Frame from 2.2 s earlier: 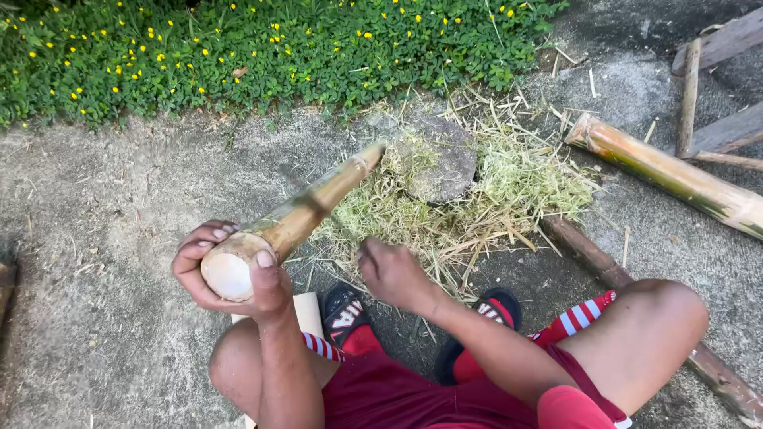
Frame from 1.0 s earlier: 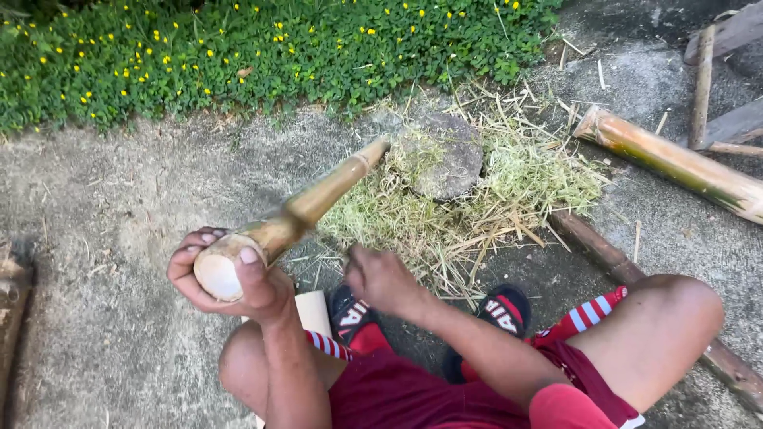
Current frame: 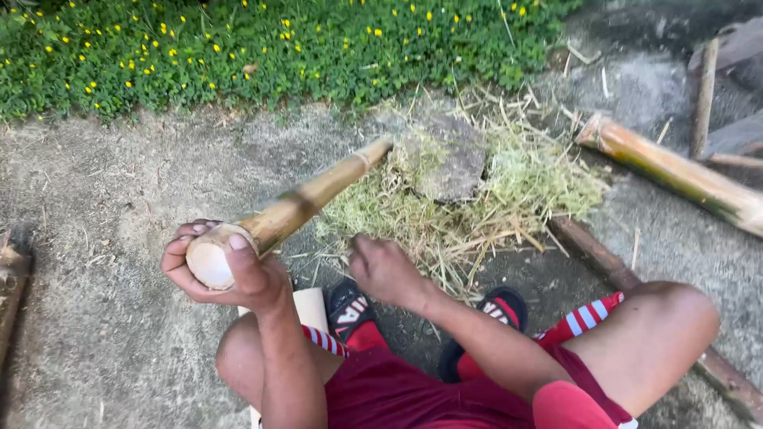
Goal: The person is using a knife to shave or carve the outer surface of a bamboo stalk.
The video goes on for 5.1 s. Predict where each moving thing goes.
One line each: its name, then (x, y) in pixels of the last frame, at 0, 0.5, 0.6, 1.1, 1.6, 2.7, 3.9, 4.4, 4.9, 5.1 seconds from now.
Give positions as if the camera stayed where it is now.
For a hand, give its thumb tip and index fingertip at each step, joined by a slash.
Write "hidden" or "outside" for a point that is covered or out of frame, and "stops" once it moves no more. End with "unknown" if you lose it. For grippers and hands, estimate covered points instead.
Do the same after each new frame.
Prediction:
green and tan bamboo stalk: (294, 211) (289, 211) (292, 207) (291, 208) (286, 210) (292, 208) (293, 217) (306, 212) stops
long dark-bladed knife: (310, 211) (333, 197) (283, 212) (305, 211) (313, 202) (354, 191) (303, 212) (279, 213) (311, 214) (331, 209)
left hand: (230, 242)/(185, 243) (235, 238)/(190, 239) (232, 238)/(188, 240) (237, 233)/(192, 239) (225, 233)/(183, 242) (240, 237)/(190, 229) (241, 254)/(192, 248) (270, 256)/(216, 244) (272, 252)/(218, 237) (267, 249)/(215, 237)
right hand: (356, 251)/(357, 252) (366, 238)/(361, 237) (347, 257)/(346, 255) (355, 255)/(353, 251) (355, 238)/(354, 238) (392, 238)/(381, 239) (353, 253)/(352, 252) (348, 258)/(350, 257) (364, 251)/(364, 251) (374, 245)/(369, 247)

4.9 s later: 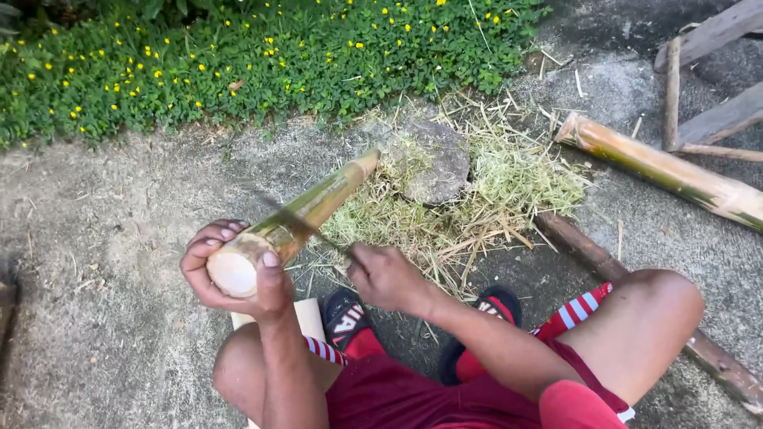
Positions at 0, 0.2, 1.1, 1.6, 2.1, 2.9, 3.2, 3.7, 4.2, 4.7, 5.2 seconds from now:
green and tan bamboo stalk: (302, 218) (297, 220) (301, 214) (299, 213) (294, 213) (299, 209) (292, 208) (288, 211) (288, 213) (289, 211) (291, 205)
long dark-bladed knife: (303, 224) (323, 219) (333, 209) (351, 198) (355, 191) (333, 203) (353, 193) (379, 187) (381, 188) (287, 211) (283, 214)
left hand: (265, 257)/(212, 247) (260, 255)/(209, 247) (256, 250)/(207, 249) (254, 254)/(201, 249) (249, 253)/(196, 248) (256, 253)/(202, 244) (248, 248)/(193, 240) (241, 251)/(190, 244) (240, 251)/(189, 243) (237, 250)/(188, 248) (232, 244)/(181, 241)
right hand: (357, 257)/(357, 257) (366, 252)/(362, 255) (366, 245)/(360, 246) (378, 233)/(374, 229) (386, 226)/(380, 232) (371, 234)/(365, 238) (377, 234)/(377, 227) (403, 223)/(399, 225) (403, 221)/(407, 223) (346, 251)/(345, 254) (350, 250)/(346, 253)

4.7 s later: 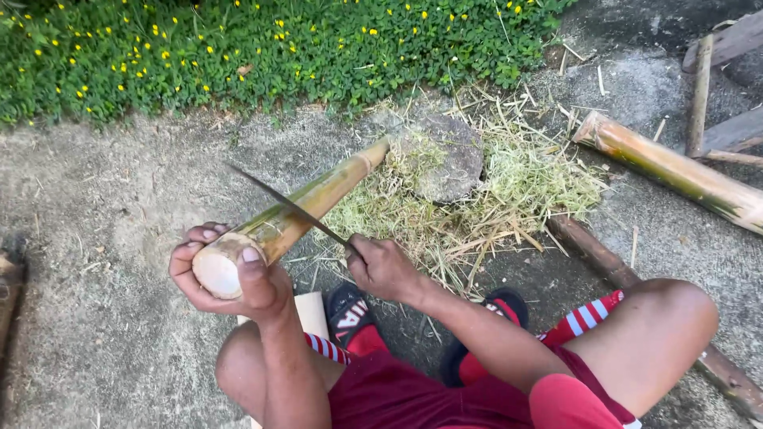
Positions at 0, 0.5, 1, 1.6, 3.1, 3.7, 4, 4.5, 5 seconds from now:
long dark-bladed knife: (294, 209) (290, 210) (304, 211) (284, 217) (357, 197) (369, 190) (277, 213) (320, 199) (335, 196)
right hand: (353, 252)/(352, 254) (357, 250)/(353, 252) (366, 255)/(361, 260) (350, 261)/(351, 260) (390, 237)/(387, 242) (395, 226)/(396, 229) (351, 260)/(349, 259) (379, 240)/(371, 246) (378, 234)/(372, 239)

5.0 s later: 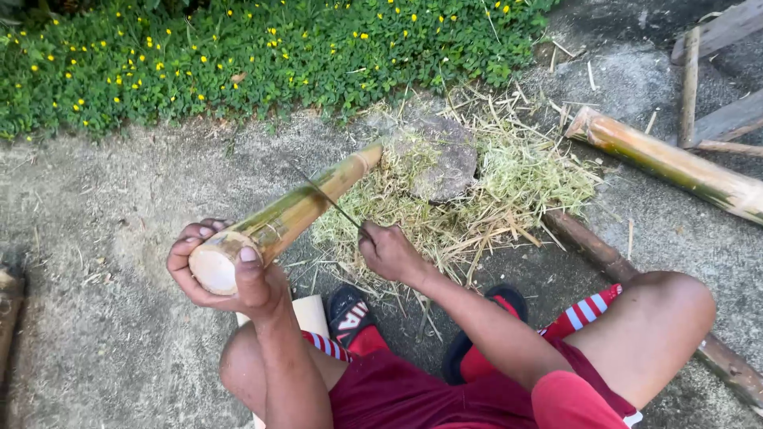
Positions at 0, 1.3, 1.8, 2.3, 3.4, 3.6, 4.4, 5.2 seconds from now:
long dark-bladed knife: (328, 199) (340, 199) (370, 186) (258, 211) (372, 191) (341, 203) (265, 212) (351, 184)
left hand: (243, 253)/(193, 247) (248, 257)/(196, 239) (246, 253)/(193, 238) (256, 257)/(199, 238) (251, 249)/(204, 240) (261, 245)/(209, 237) (244, 245)/(193, 242) (247, 241)/(195, 243)
right hand: (371, 235)/(365, 241) (385, 237)/(381, 238) (390, 228)/(386, 235) (336, 271)/(332, 248) (410, 224)/(409, 220) (378, 239)/(375, 240) (343, 251)/(345, 250) (391, 216)/(383, 210)

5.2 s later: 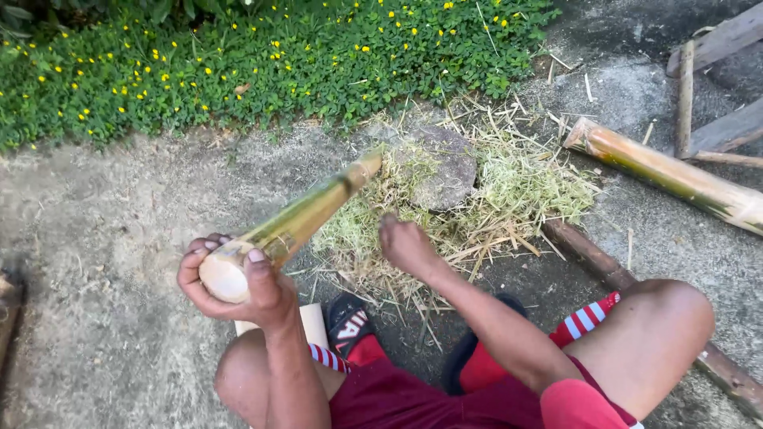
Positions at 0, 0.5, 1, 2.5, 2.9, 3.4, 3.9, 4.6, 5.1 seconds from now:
green and tan bamboo stalk: (297, 223) (294, 222) (288, 219) (293, 218) (293, 218) (294, 209) (279, 221) (302, 227) (297, 226)
long dark-bladed knife: (355, 194) (359, 196) (350, 199) (372, 189) (310, 223) (324, 202) (444, 216) (287, 227) (352, 209)
left hand: (252, 253)/(202, 256) (243, 252)/(197, 254) (223, 256)/(173, 252) (233, 258)/(189, 252) (254, 250)/(205, 246) (252, 234)/(199, 231) (254, 248)/(213, 231) (280, 254)/(236, 250) (265, 254)/(222, 252)
right hand: (395, 225)/(387, 220) (391, 224)/(389, 221) (378, 235)/(377, 236) (399, 231)/(400, 224) (364, 251)/(360, 254) (364, 246)/(372, 245) (456, 260)/(453, 256) (350, 288)/(352, 273) (383, 247)/(382, 245)

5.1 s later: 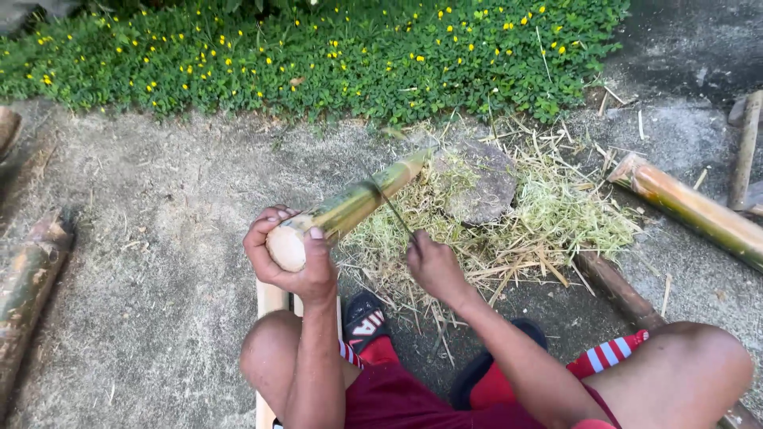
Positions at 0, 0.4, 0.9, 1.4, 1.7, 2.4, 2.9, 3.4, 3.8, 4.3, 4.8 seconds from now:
long dark-bladed knife: (389, 205) (366, 207) (383, 200) (319, 212) (393, 194) (330, 209) (327, 205) (347, 213) (400, 192) (394, 190) (402, 188)
left hand: (315, 230)/(275, 222) (317, 229)/(277, 218) (314, 229)/(274, 217) (320, 229)/(276, 221) (303, 221)/(263, 215) (305, 225)/(264, 218) (299, 227)/(260, 219) (295, 221)/(256, 217) (307, 223)/(267, 220) (290, 216)/(250, 214) (299, 221)/(261, 218)
right hand: (414, 246)/(413, 244) (397, 250)/(395, 246) (403, 253)/(406, 236) (380, 258)/(382, 254) (416, 232)/(416, 237) (380, 262)/(382, 258) (376, 261)/(378, 255) (384, 255)/(382, 252) (426, 234)/(418, 233) (417, 233)/(410, 235) (423, 228)/(417, 228)

